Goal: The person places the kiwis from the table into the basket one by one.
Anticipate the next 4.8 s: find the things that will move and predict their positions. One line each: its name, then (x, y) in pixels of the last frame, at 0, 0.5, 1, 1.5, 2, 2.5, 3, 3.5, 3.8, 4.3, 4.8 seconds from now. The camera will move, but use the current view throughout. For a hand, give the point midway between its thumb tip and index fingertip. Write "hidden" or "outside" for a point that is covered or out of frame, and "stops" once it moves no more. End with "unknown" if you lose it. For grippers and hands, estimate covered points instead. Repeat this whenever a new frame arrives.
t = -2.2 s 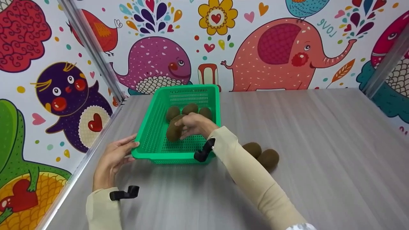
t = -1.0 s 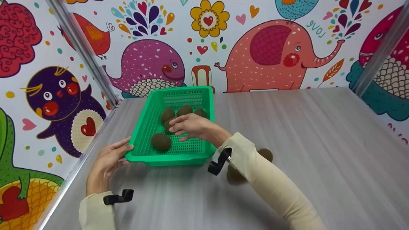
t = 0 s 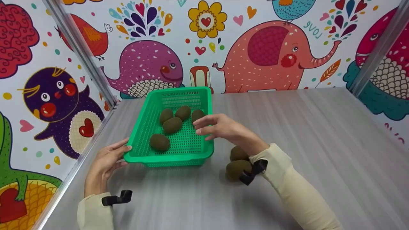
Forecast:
right hand: (194, 132) (212, 133) (226, 139) (243, 142) (255, 140) (262, 142) (259, 150) (260, 155) (260, 157) (261, 158) (260, 152)

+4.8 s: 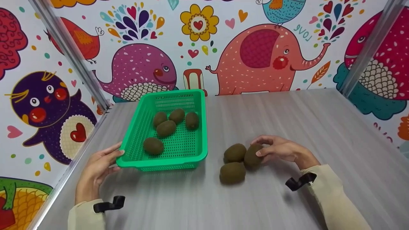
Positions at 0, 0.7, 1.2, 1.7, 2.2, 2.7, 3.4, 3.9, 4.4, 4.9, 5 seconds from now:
brown kiwi: (254, 156) (251, 149) (250, 141) (247, 136) (243, 129) (227, 123) (207, 115) (191, 115) (177, 119) (164, 124) (163, 125)
right hand: (253, 154) (253, 145) (250, 138) (248, 134) (244, 125) (228, 121) (207, 113) (191, 112) (177, 116) (166, 120) (165, 121)

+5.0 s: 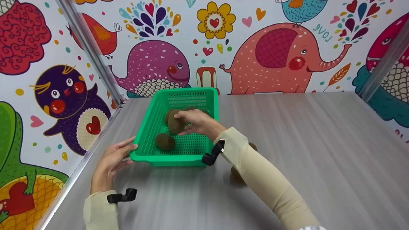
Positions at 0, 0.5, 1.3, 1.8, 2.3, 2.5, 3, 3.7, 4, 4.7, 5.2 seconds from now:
brown kiwi: (176, 121) (174, 123) (166, 126) (162, 127) stops
right hand: (177, 117) (176, 121) (175, 122) (174, 121) (176, 121) (180, 122) (189, 124) (210, 135) (217, 137) (227, 135) (235, 138)

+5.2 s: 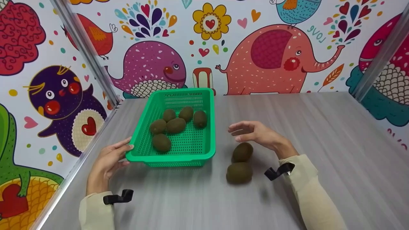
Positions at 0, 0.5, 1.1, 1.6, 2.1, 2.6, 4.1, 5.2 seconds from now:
brown kiwi: (242, 153) (242, 153) (242, 153) (242, 153) (243, 152) (240, 141) (228, 130) (209, 121)
right hand: (231, 137) (238, 140) (242, 148) (242, 152) (241, 152) (240, 141) (228, 129) (211, 117)

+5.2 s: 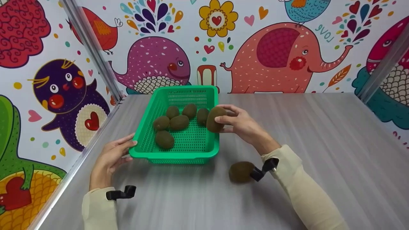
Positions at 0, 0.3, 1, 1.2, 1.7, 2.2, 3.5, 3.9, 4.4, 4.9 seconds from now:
brown kiwi: (216, 119) (211, 119) (197, 115) (193, 116) (187, 124) (187, 130) (191, 132) stops
right hand: (216, 115) (210, 114) (196, 112) (192, 114) (188, 120) (190, 124) (192, 123) (195, 128) (208, 137) (220, 147)

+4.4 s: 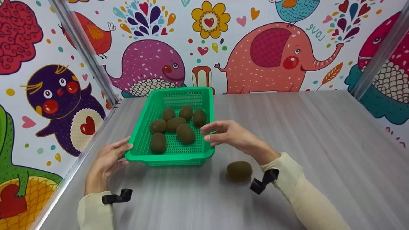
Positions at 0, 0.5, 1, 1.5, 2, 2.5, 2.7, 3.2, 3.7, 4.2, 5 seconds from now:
brown kiwi: (239, 171) (239, 171) (239, 171) (239, 171) (239, 171) (239, 171) (239, 171) (237, 167) (236, 152) (234, 144) (219, 134)
right hand: (203, 138) (216, 148) (223, 156) (227, 163) (233, 165) (236, 168) (236, 170) (235, 165) (234, 152) (233, 144) (220, 130)

